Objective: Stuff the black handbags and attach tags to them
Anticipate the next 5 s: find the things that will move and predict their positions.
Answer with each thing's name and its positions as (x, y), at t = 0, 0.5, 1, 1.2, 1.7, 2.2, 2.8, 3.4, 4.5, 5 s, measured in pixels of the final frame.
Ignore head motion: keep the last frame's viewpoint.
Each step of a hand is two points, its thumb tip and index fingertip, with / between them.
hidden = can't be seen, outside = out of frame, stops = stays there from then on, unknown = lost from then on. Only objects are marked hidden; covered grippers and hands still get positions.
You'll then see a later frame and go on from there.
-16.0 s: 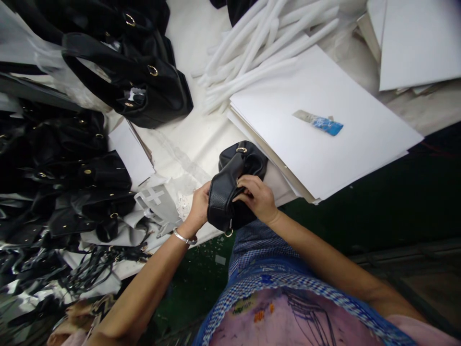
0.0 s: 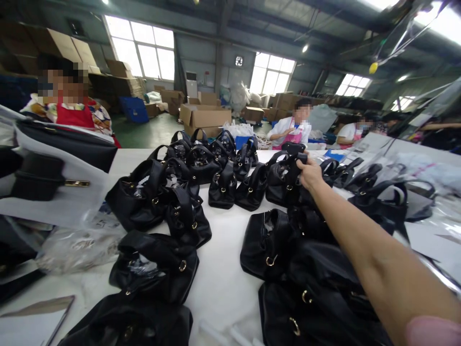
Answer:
black handbag with gold rings: (284, 179) (320, 224) hidden hidden hidden hidden hidden hidden hidden hidden
right hand: (294, 160)/(297, 160) (450, 85)/(421, 134) unknown

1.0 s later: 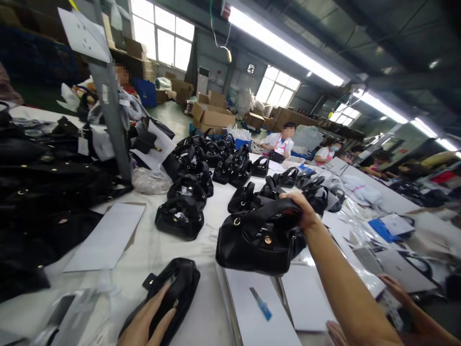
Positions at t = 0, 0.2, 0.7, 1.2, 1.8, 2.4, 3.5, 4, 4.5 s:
black handbag with gold rings: hidden (167, 312) (143, 341) (143, 341) (161, 331) (160, 293) (145, 265) stops
black handbag with gold rings: (258, 238) (257, 276) (248, 329) outside outside outside (175, 345) (186, 323) (188, 317)
right hand: (292, 195)/(292, 209) (300, 230)/(308, 244) (283, 292)/(301, 304) (259, 306)/(277, 330) (266, 313)/(266, 337) (268, 325)/(262, 340) (164, 340)/(170, 326) outside/(207, 336) outside/(190, 321)

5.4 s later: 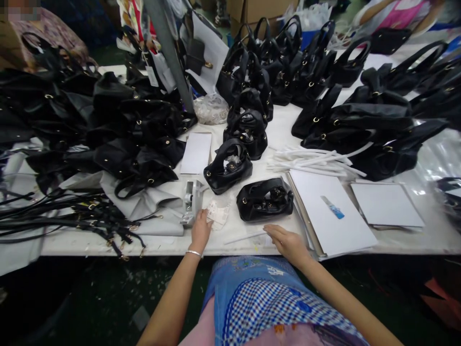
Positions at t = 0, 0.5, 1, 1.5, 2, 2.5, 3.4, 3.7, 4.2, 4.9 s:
white hang tag with string: hidden hidden (218, 214) (214, 215) (223, 205) (231, 205) (246, 205) (246, 203) (245, 202) (255, 224)
left hand: (210, 220)/(209, 211) (215, 214)/(216, 212) (214, 211)/(214, 210) (207, 214)/(209, 203) (213, 208)/(214, 207) (239, 231)/(243, 231) (244, 204)/(244, 199) (243, 203)/(244, 198) (242, 202)/(244, 200) (236, 201)/(237, 201)
right hand: (274, 235)/(263, 228) (257, 235)/(247, 232) (224, 225)/(221, 209) (224, 217)/(221, 213) (232, 212)/(229, 209) (241, 241)/(238, 220) (253, 208)/(252, 209) (249, 204)/(249, 207) (246, 202)/(247, 203) (251, 225)/(250, 219)

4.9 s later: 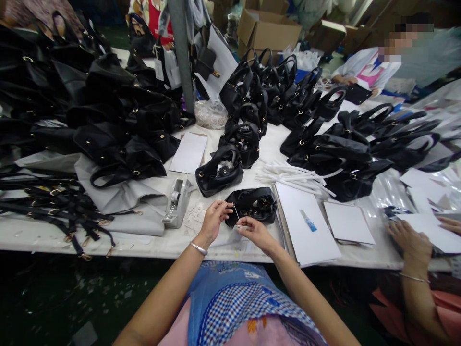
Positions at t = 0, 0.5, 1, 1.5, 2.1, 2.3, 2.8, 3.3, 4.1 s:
white hang tag with string: (242, 228) (241, 235) (244, 222) (242, 218) (242, 217) (242, 217) (240, 216) (244, 221) (252, 228)
left hand: (227, 204)/(227, 204) (238, 211)/(240, 210) (240, 215)/(243, 216) (239, 216)/(242, 217) (240, 216)/(242, 217) (241, 216)/(242, 217) (240, 216)/(243, 215) (235, 220)/(230, 206) (247, 223)/(249, 221)
right hand: (238, 229)/(237, 223) (245, 223)/(243, 224) (247, 216)/(245, 214) (245, 216)/(243, 215) (244, 216)/(243, 214) (244, 215)/(243, 214) (244, 216)/(241, 214) (245, 225)/(242, 221) (259, 232)/(256, 221)

